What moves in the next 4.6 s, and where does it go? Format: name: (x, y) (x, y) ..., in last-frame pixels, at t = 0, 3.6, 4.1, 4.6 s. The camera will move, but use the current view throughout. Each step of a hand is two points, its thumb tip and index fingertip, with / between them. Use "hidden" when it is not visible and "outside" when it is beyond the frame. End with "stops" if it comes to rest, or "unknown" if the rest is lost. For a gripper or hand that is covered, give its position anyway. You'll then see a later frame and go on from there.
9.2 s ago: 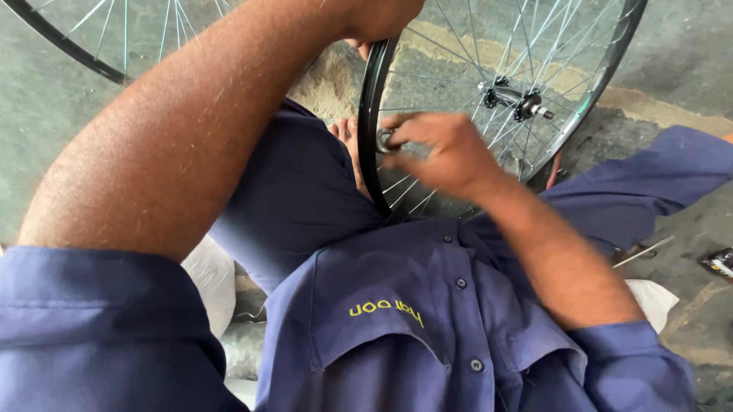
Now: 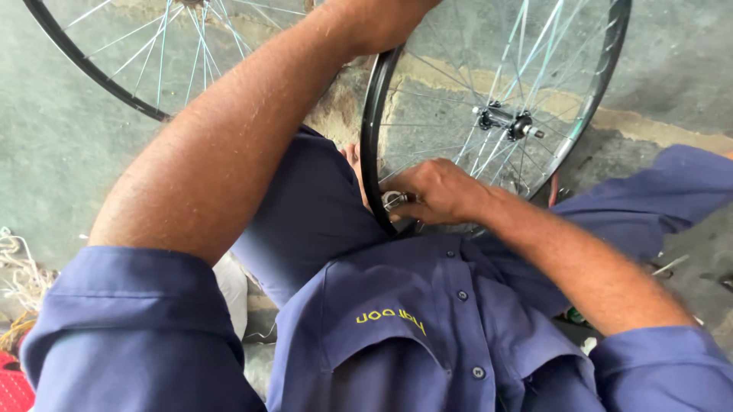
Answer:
round metal spoke wrench: (395, 203) (386, 164) (382, 170) (378, 175)
right hand: (395, 214)/(382, 190) (375, 164)/(385, 147) (376, 167)/(381, 164) (370, 180)/(375, 157)

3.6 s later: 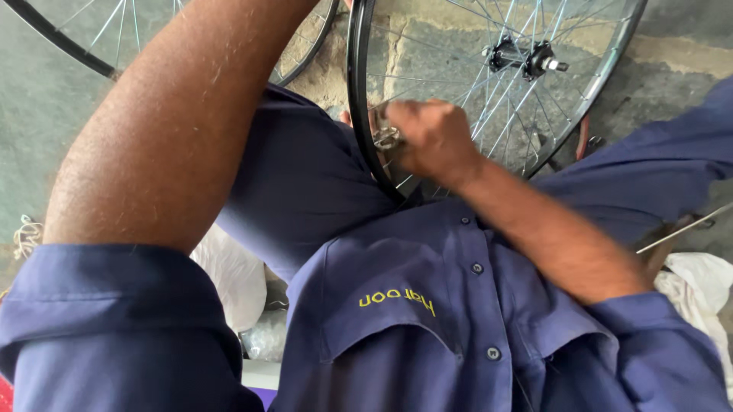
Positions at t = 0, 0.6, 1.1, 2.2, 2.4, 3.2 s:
black-rimmed bicycle wheel with plain black hub: hidden hidden (512, 63) (500, 77) (504, 75) (506, 81)
round metal spoke wrench: (387, 140) (383, 146) (379, 151) hidden hidden (381, 168)
right hand: (375, 140)/(385, 120) (375, 144)/(381, 141) (372, 158)/(375, 132) (381, 168)/(372, 154) (371, 166)/(375, 142) (374, 169)/(369, 166)

